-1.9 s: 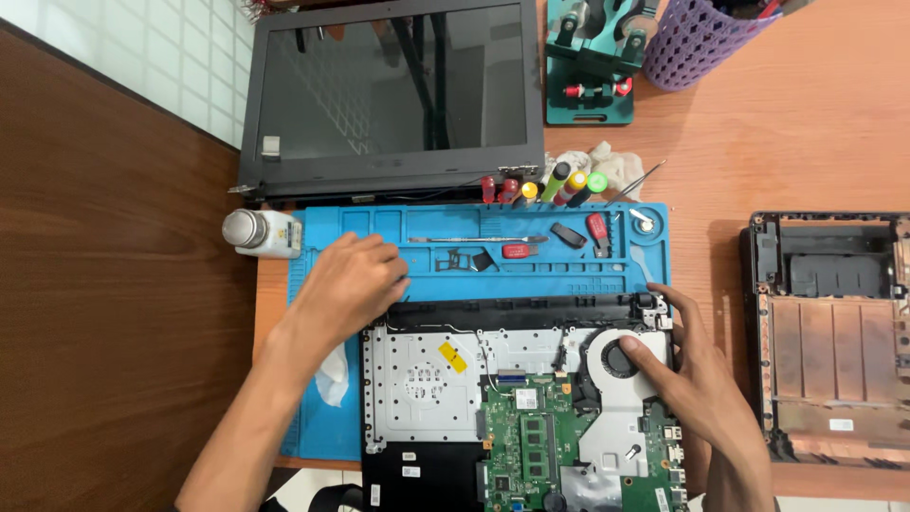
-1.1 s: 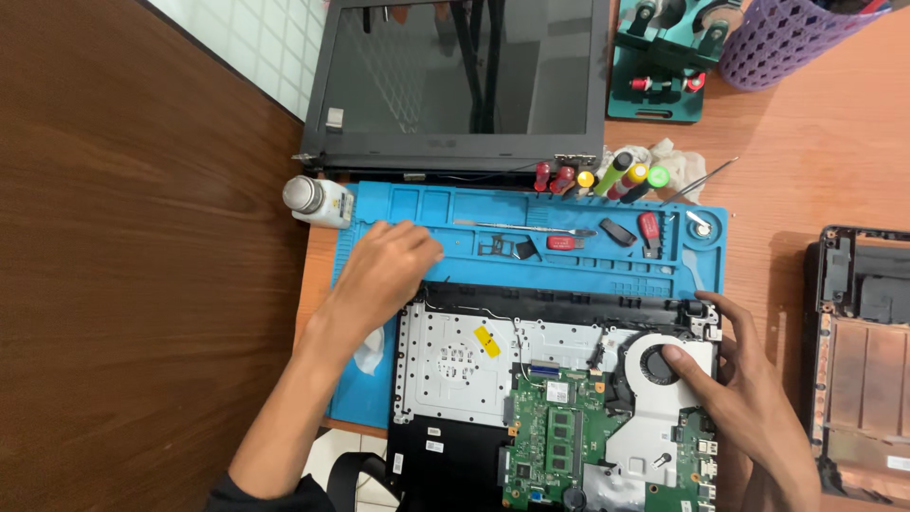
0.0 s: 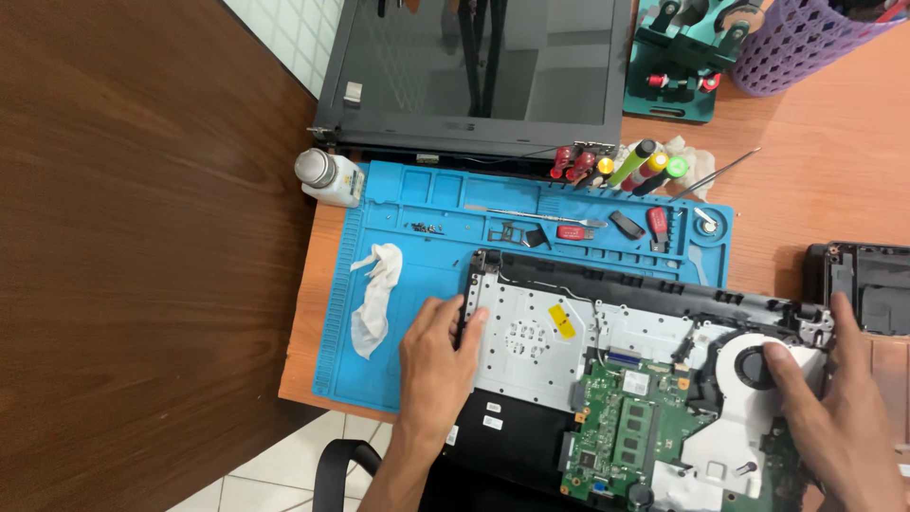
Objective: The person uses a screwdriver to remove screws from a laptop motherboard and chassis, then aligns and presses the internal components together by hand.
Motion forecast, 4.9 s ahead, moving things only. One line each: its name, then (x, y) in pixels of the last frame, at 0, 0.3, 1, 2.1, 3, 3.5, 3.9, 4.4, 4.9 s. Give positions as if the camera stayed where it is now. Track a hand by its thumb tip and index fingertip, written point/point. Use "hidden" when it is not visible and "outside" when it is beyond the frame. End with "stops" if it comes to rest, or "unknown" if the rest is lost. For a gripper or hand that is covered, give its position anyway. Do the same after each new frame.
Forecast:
laptop chassis with green motherboard: (626, 398) (630, 397) (628, 380) (631, 385) (625, 370) (617, 361) (618, 358) (611, 350) (613, 337)
left hand: (482, 316)/(463, 300) (444, 298)/(448, 285) (426, 257)/(427, 251) (425, 225)/(427, 215) (472, 295)/(450, 267) (472, 289)/(451, 259) (476, 293)/(460, 259) (486, 294)/(457, 254) (484, 291)/(453, 246)
right hand: (769, 353)/(845, 301) (771, 336)/(842, 287) (766, 329)/(826, 277) (761, 324)/(826, 275) (770, 326)/(840, 278) (750, 306)/(807, 266) (752, 305)/(808, 265) (760, 301)/(809, 265) (756, 295)/(808, 257)

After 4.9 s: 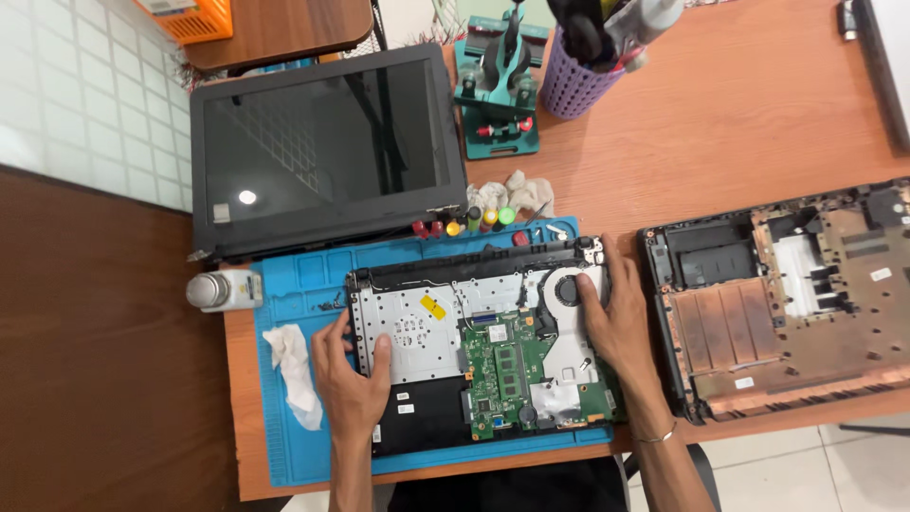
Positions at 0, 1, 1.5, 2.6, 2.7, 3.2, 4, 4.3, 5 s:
laptop chassis with green motherboard: (485, 346) (476, 348) (495, 362) (522, 380) stops
black laptop bottom cover with copper lining and openings: (789, 299) (789, 299) (789, 299) (767, 308) (769, 307) (778, 298) (668, 322) (604, 345) (561, 429)
left hand: (386, 340)/(349, 312) (379, 346)/(347, 317) (385, 349)/(384, 359) (697, 338)/(666, 292) (695, 336)/(662, 288) (688, 337)/(661, 286) (535, 396)/(513, 379) (451, 432)/(438, 430) (379, 504)/(372, 495)
right hand: (582, 276)/(608, 236) (578, 294)/(600, 253) (619, 306)/(625, 282) outside outside outside (899, 364)/(901, 335) (816, 357)/(825, 347) (791, 416)/(745, 392)

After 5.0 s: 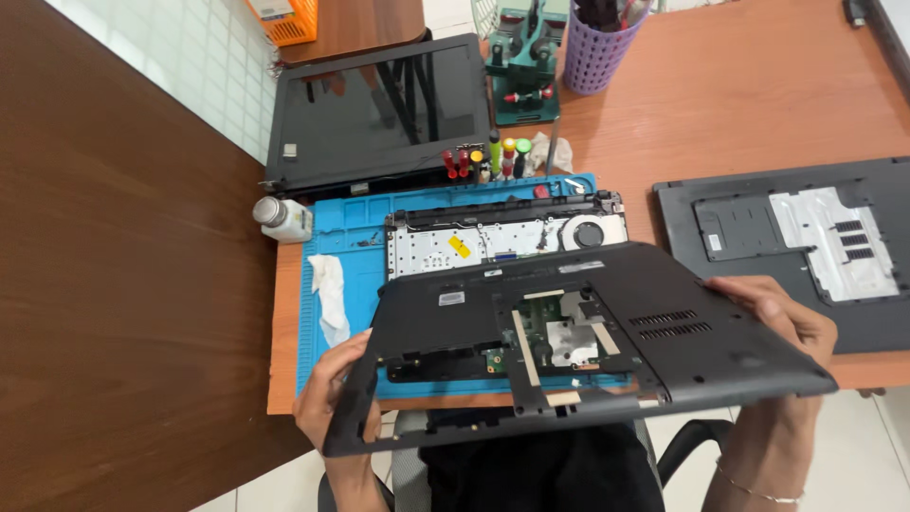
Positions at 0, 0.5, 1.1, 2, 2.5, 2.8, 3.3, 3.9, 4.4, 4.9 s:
black laptop bottom cover with copper lining and openings: (547, 334) (526, 297) (513, 290) (505, 290) (507, 290) (514, 289) (517, 289) (515, 293) stops
left hand: (367, 361)/(361, 344) (374, 355)/(378, 327) (393, 339)/(390, 321) (398, 327)/(389, 305) (397, 326)/(389, 304) (403, 322)/(395, 304) (403, 314)/(394, 296) (394, 317)/(384, 299) (395, 324)/(386, 306) (403, 326)/(388, 302)
right hand: (765, 294)/(726, 288) (680, 309)/(687, 246) (636, 308)/(644, 263) (622, 291)/(634, 252) (620, 292)/(632, 255) (619, 292)/(632, 252) (613, 289)/(637, 248) (626, 285)/(644, 249) (617, 289)/(632, 252) (612, 287)/(632, 250)

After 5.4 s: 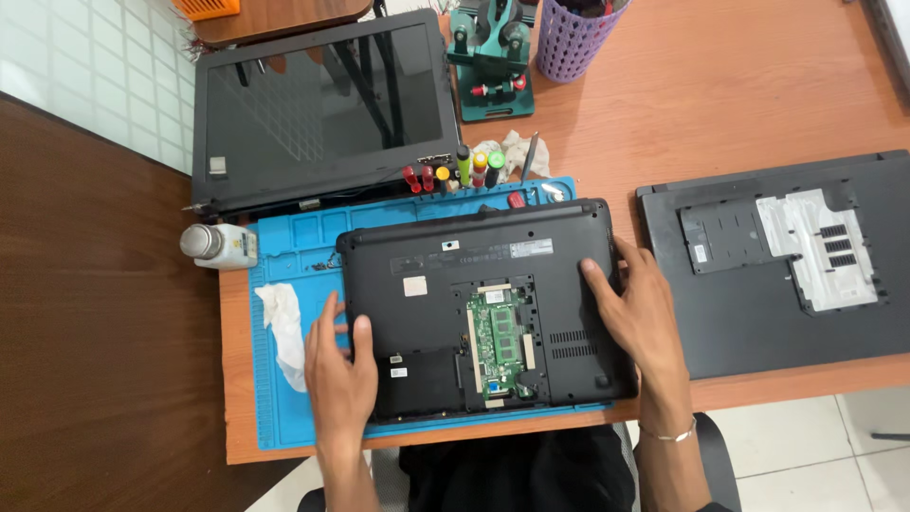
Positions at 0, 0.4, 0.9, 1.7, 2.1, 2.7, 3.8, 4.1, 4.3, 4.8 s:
laptop chassis with green motherboard: (492, 319) (491, 322) (483, 334) (489, 325) (488, 331) (476, 334) (489, 328) stops
left hand: (363, 320)/(334, 295) (362, 287)/(342, 278) (328, 311)/(295, 299) (333, 297)/(284, 282) (307, 289)/(311, 271) (299, 265)/(323, 259) (375, 238)/(367, 247) (438, 210)/(412, 246) (438, 208)/(412, 246) (508, 198)/(469, 240)
right hand: (587, 263)/(615, 238) (594, 247)/(614, 229) (624, 255)/(646, 226) (628, 245)/(659, 220) (636, 225)/(624, 212) (641, 216)/(626, 210) (633, 211)/(620, 205) (622, 209)/(611, 203) stops

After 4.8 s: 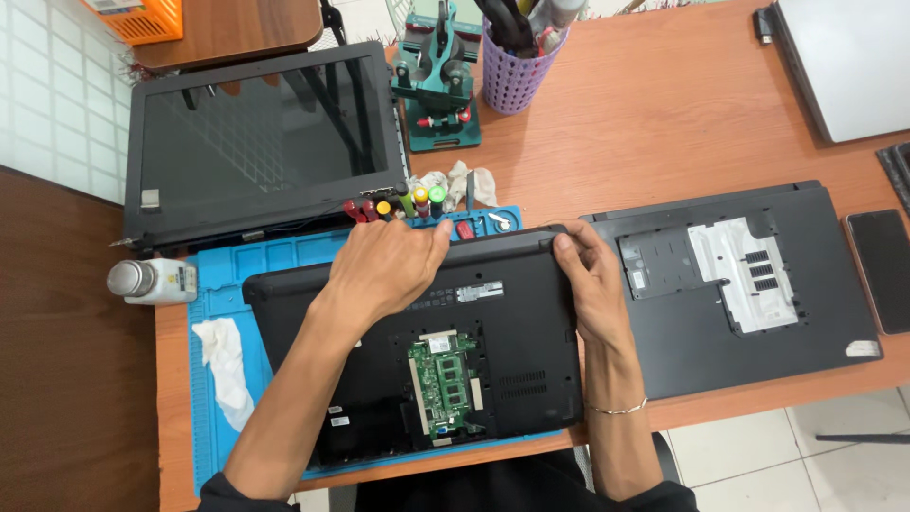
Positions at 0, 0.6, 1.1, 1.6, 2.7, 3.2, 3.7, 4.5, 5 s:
laptop chassis with green motherboard: (435, 361) (435, 366) (432, 384) (439, 419) (428, 420) (422, 425) (413, 426) (425, 412) (426, 408)
black laptop bottom cover with copper lining and openings: (427, 341) (427, 347) (420, 362) (415, 387) (427, 392) (420, 394) (424, 396) (437, 378) (437, 374)
left hand: (447, 229)/(411, 270) (508, 222)/(468, 257) (513, 246)/(474, 276) (558, 342)/(495, 321) (443, 372)/(412, 358) (373, 392)/(357, 360) (303, 419)/(284, 376) (239, 418)/(213, 387) (194, 437)/(240, 378)
right hand: (558, 237)/(545, 235) (557, 242)/(547, 235) (569, 265)/(559, 252) (602, 313)/(586, 278) (590, 330)/(583, 293) (588, 330)/(581, 291) (596, 326)/(594, 288) (625, 312)/(620, 286) (626, 292)/(613, 283)

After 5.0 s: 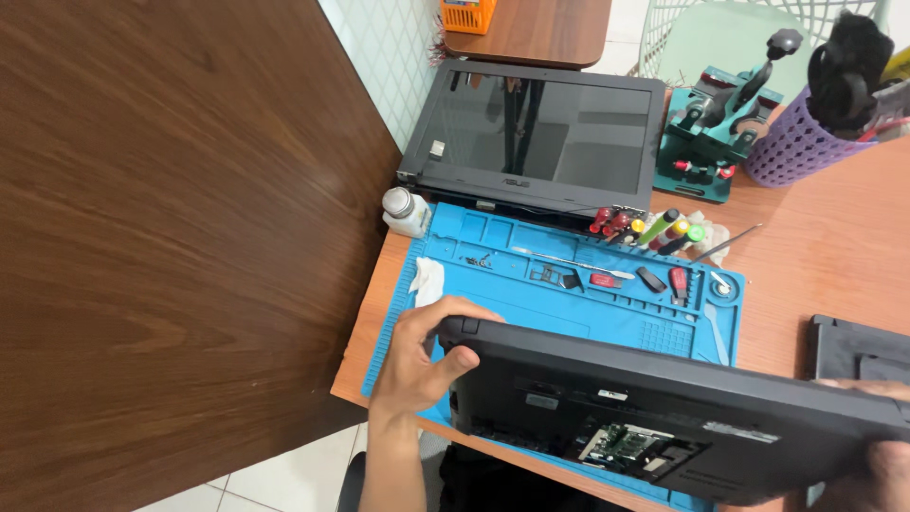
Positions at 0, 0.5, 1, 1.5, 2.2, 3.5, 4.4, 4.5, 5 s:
laptop chassis with green motherboard: (626, 438) (637, 441) (647, 442) (650, 420) (633, 386) (631, 378) (633, 388) (637, 390) (659, 400)
black laptop bottom cover with copper lining and openings: (651, 412) (652, 419) (643, 412) (650, 391) (633, 376) (630, 368) (634, 381) (637, 385) (663, 399)
left hand: (478, 356)/(491, 323) (430, 326)/(470, 330) (423, 322)/(457, 334) (480, 292)/(482, 265) (528, 260)/(519, 270) (531, 313)/(498, 301) outside/(713, 508) outside/(719, 510) outside
right hand: (884, 440)/(855, 421) (891, 467)/(863, 422) outside/(850, 398) (872, 407)/(845, 358) (803, 357)/(766, 356) (775, 348)/(764, 330) (777, 358)/(789, 334) (780, 358)/(787, 332) (814, 391)/(811, 351)

